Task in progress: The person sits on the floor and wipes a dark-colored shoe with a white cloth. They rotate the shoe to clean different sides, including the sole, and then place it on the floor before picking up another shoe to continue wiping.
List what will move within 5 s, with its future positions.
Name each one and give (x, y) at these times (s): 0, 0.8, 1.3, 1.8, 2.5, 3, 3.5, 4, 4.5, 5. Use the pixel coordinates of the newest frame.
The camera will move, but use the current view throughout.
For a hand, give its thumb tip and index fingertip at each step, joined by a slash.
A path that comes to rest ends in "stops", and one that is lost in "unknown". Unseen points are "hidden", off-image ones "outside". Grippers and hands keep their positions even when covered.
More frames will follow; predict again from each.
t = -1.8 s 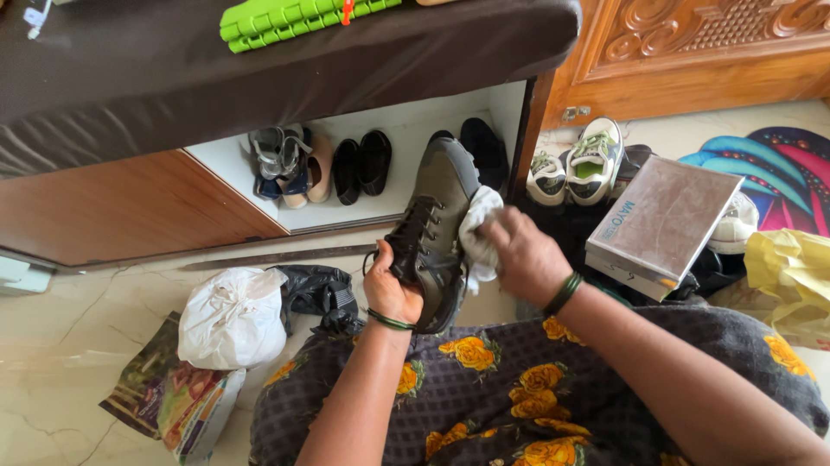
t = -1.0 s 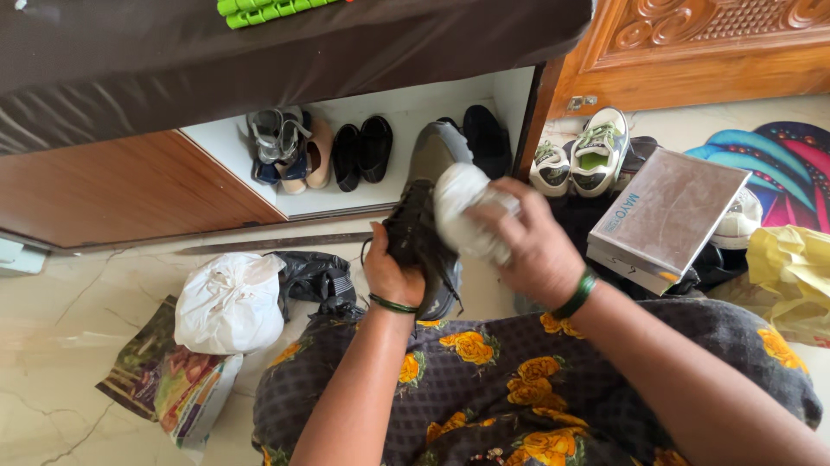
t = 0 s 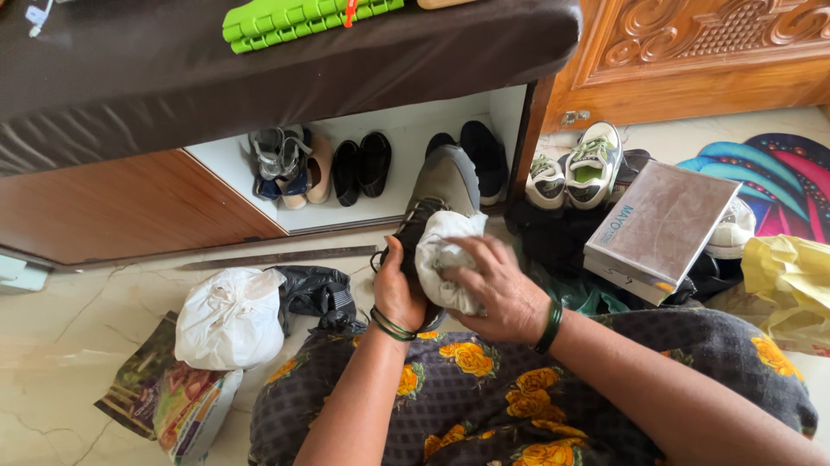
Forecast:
olive-grey lace-up hiking shoe: (434, 217) (434, 247) (445, 251) (448, 250) (435, 236) (431, 255) (433, 255) (434, 250) (441, 246) (437, 253)
white cloth: (447, 259) (470, 211) (482, 199) (497, 194) (423, 278) (459, 225) (464, 228) (476, 223) (484, 212) (478, 222)
left hand: (386, 233)/(432, 226) (384, 238)/(420, 232) (389, 236)/(426, 230) (389, 239)/(425, 238) (382, 235)/(419, 236) (384, 239)/(420, 238) (386, 239)/(424, 238) (401, 240)/(434, 240) (438, 257)/(448, 247) (450, 273)/(456, 255)
right hand: (456, 316)/(446, 272) (487, 247)/(469, 215) (506, 240)/(477, 198) (503, 231)/(485, 188) (461, 298)/(420, 283) (487, 249)/(467, 230) (494, 249)/(451, 229) (493, 250)/(464, 218) (495, 246)/(471, 207) (502, 237)/(468, 216)

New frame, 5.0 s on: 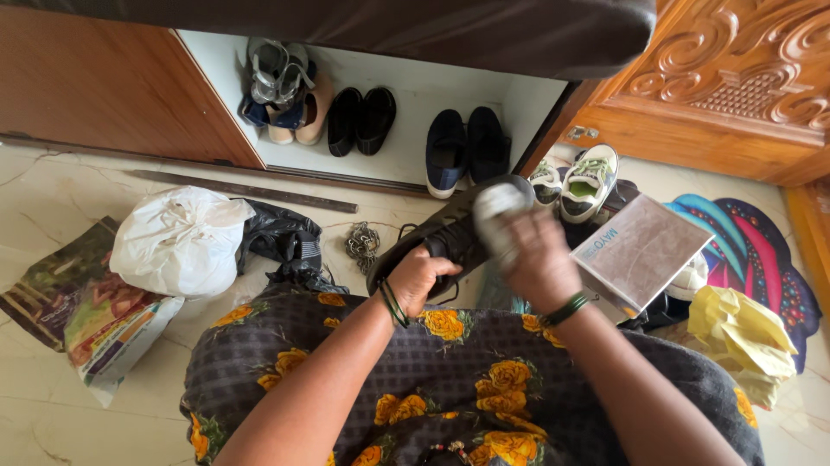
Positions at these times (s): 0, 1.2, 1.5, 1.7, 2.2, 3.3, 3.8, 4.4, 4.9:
olive-grey lace-up hiking shoe: (447, 238) (455, 233) (442, 199) (412, 174) (429, 179) (434, 176) (448, 180) (396, 221) (361, 231)
white cloth: (498, 217) (485, 250) (455, 292) (469, 255) (508, 243) (482, 239) (478, 244) (427, 195) (420, 211)
left hand: (458, 262)/(464, 245) (431, 219)/(469, 227) (391, 196)/(423, 195) (353, 184)/(390, 169) (362, 190)/(405, 172) (369, 193)/(413, 170) (398, 174)/(427, 168) (451, 252)/(438, 235) (425, 270)/(422, 257)
right hand: (516, 240)/(491, 209) (491, 280)/(497, 238) (462, 321)/(454, 286) (473, 275)/(473, 244) (517, 269)/(510, 240) (479, 284)/(488, 237) (489, 281)/(477, 246) (437, 235)/(425, 202) (446, 260)/(427, 213)

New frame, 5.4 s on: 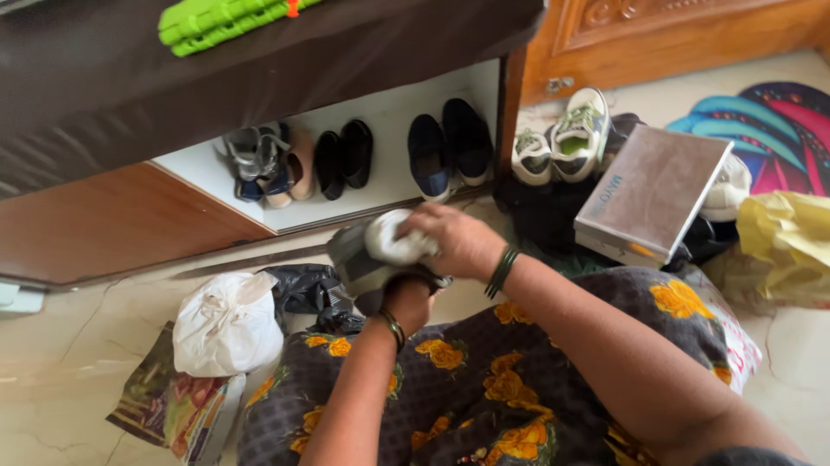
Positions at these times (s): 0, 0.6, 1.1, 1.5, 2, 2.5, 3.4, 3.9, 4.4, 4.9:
olive-grey lace-up hiking shoe: (370, 261) (401, 260) (403, 260) (385, 257) (381, 266) (386, 269) (397, 251) (406, 241) (408, 233) (398, 230)
white cloth: (396, 237) (438, 229) (548, 227) (434, 217) (409, 234) (395, 239) (469, 175) (483, 153) (494, 155) (421, 233)
left hand: (438, 289)/(439, 281) (441, 298)/(446, 288) (438, 289)/(443, 270) (440, 278)/(436, 265) (433, 287)/(446, 267) (442, 296)/(452, 288) (432, 276)/(430, 268) (400, 252)/(408, 265) (377, 252)/(388, 245) (363, 244)/(382, 231)
right hand: (427, 258)/(399, 229) (451, 249)/(436, 211) (491, 237)/(496, 210) (478, 238)/(438, 211) (454, 247)/(413, 230) (444, 250)/(397, 238) (499, 203)/(472, 173) (515, 192)/(491, 149) (516, 189)/(488, 148) (434, 262)/(421, 228)

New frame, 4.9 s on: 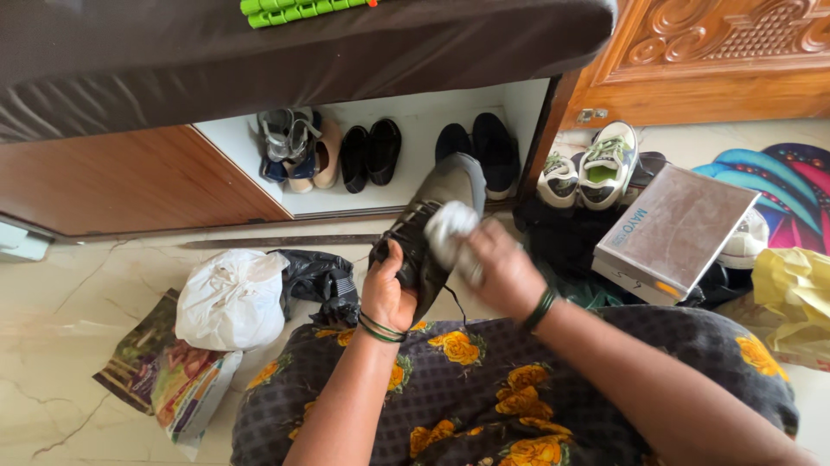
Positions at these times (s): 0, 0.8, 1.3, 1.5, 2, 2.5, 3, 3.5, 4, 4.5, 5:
olive-grey lace-up hiking shoe: (428, 230) (420, 233) (424, 254) (431, 245) (429, 240) (400, 232) (431, 243) (430, 233) (433, 253) (433, 264) (434, 257)
white cloth: (453, 237) (440, 306) (454, 241) (479, 318) (457, 286) (537, 336) (532, 335) (525, 336) (548, 326) (551, 338) (551, 334)
left hand: (392, 239)/(410, 229) (386, 237)/(406, 230) (383, 238)/(432, 237) (378, 238)/(423, 233) (380, 236)/(426, 232) (355, 241)/(384, 230) (407, 265)/(424, 265) (416, 264)/(437, 258) (418, 275)/(435, 281) (464, 332)/(450, 303) (449, 324)/(445, 311)
right hand: (462, 267)/(454, 231) (467, 305)/(443, 289) (461, 271)/(458, 229) (469, 304)/(464, 269) (473, 292)/(454, 264) (535, 324)/(519, 304) (531, 331)/(519, 318) (530, 332)/(519, 318) (535, 330)/(525, 318) (553, 315)/(537, 301) (555, 316)/(538, 302)

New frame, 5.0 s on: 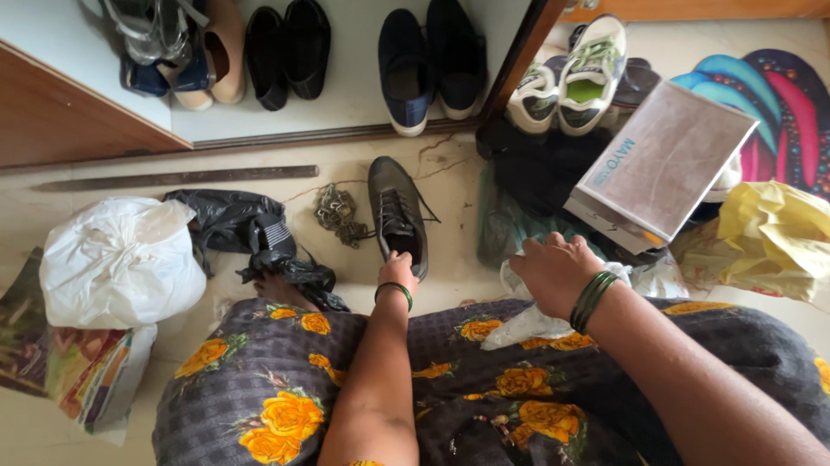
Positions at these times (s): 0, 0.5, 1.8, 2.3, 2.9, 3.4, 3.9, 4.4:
olive-grey lace-up hiking shoe: (397, 216) (380, 201) (400, 150) (477, 145) stops
white cloth: (538, 308) (540, 310) (583, 264) (509, 248) (504, 191) (494, 202) (489, 208) (478, 209)
MAYO shoe box: (663, 164) (663, 164) (663, 164) (663, 164) (663, 164) (639, 175) (633, 176) (715, 241)
left hand: (413, 278)/(409, 264) (384, 275)/(384, 262) (412, 221)/(403, 187) (440, 255)/(452, 176) (486, 210)/(497, 167) (469, 190)/(480, 155) (465, 202)/(477, 163) (454, 193)/(465, 166)
right hand: (543, 287)/(523, 269) (540, 285)/(522, 266) (516, 281)/(511, 265) (505, 233)/(501, 202) (521, 250)/(538, 178) (634, 247)/(656, 253) (638, 226)/(628, 235) (737, 325)/(730, 306)

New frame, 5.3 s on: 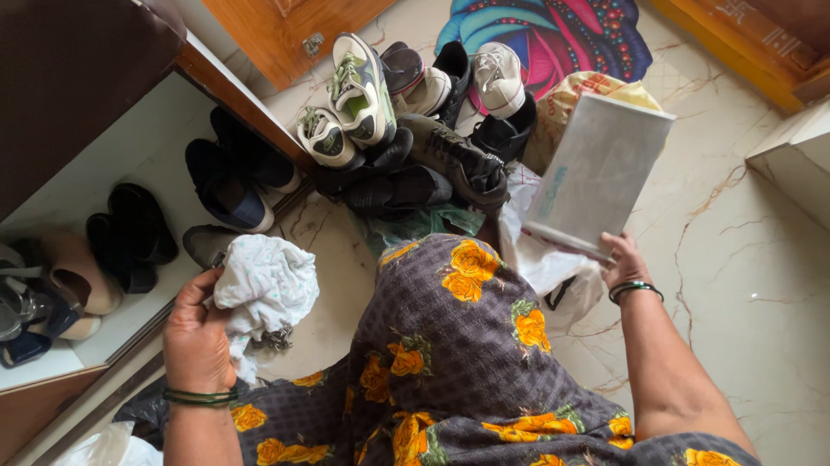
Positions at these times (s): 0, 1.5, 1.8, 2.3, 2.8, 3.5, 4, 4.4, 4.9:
white cloth: (266, 287) (258, 289) (262, 288) (262, 293) (259, 296) (272, 294) (296, 319) (321, 373) (317, 332)
MAYO shoe box: (599, 177) (575, 180) stops
olive-grey lace-up hiking shoe: (454, 158) (454, 158) (454, 158) (454, 158) (435, 150) (395, 172) (128, 402) (125, 460) (146, 367)
left hand: (230, 291)/(221, 271) (226, 290)/(221, 274) (231, 287)/(226, 272) (231, 289)/(231, 276) (234, 291)/(238, 280) (243, 294)/(247, 279) (276, 284)/(249, 267) (325, 314)/(287, 277) (249, 268)/(251, 267)
right hand: (604, 233)/(619, 229) (545, 162)/(539, 136) (496, 193)/(481, 171) (488, 162)/(483, 161) (493, 190)/(489, 181) (442, 107)/(441, 92) (312, 236)/(275, 205) (295, 310)/(251, 285) (282, 263)/(269, 237)

